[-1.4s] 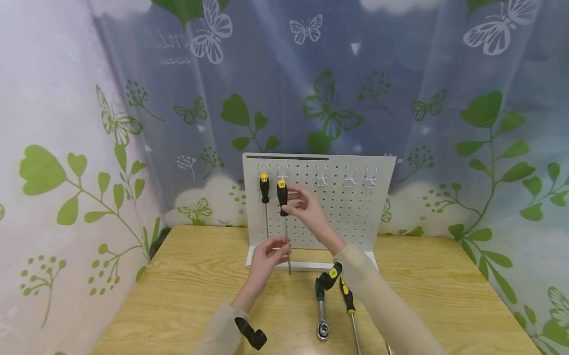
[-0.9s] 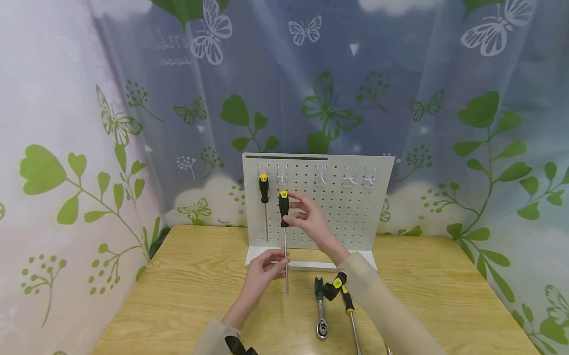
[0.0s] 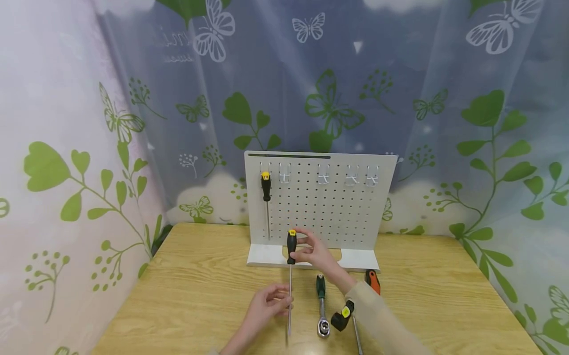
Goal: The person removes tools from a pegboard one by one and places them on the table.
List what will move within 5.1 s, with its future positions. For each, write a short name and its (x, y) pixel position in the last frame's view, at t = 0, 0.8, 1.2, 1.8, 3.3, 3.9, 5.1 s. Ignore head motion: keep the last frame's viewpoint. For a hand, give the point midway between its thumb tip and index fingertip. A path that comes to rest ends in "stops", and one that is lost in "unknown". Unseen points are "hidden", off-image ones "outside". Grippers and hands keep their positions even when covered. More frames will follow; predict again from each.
black and yellow screwdriver: (291, 276) (293, 298) (292, 306) (292, 309) stops
left hand: (292, 287) (294, 310) (292, 317) (292, 318) (291, 318) (289, 313) (264, 262)
right hand: (292, 238) (295, 259) (293, 268) (292, 271) (290, 272) (294, 270) (302, 246)

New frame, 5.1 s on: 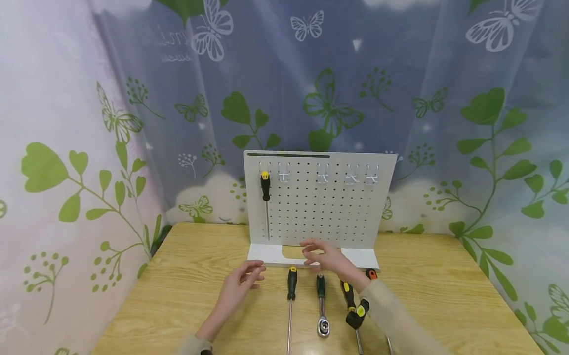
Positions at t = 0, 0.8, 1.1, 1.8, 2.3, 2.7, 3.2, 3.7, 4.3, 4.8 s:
black and yellow screwdriver: (267, 205) (267, 205) (267, 205) (267, 208) (267, 209) (267, 210) (266, 212) (267, 215) (266, 222) (265, 243)
left hand: (264, 261) (260, 222) (264, 217) (271, 221) (271, 223) (271, 223) (270, 225) (271, 228) (270, 236) (270, 257)
right hand: (302, 245) (295, 216) (292, 210) (279, 199) (271, 190) (269, 190) (268, 192) (268, 193) (268, 197) (268, 214)

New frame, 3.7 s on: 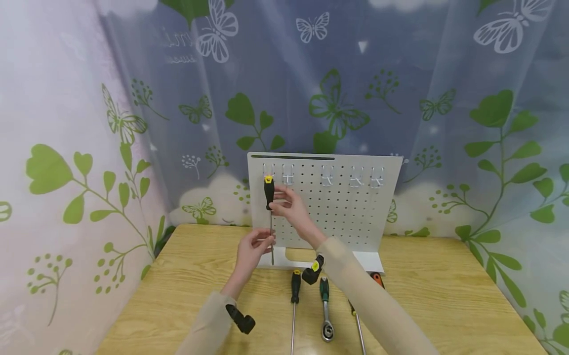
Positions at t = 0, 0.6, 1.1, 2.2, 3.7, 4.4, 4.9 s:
black and yellow screwdriver: (271, 217) (270, 224) (269, 246) (264, 287) (258, 309) stops
left hand: (275, 231) (274, 238) (274, 259) (265, 298) (258, 318) stops
right hand: (272, 195) (272, 199) (271, 216) (268, 247) (265, 269) stops

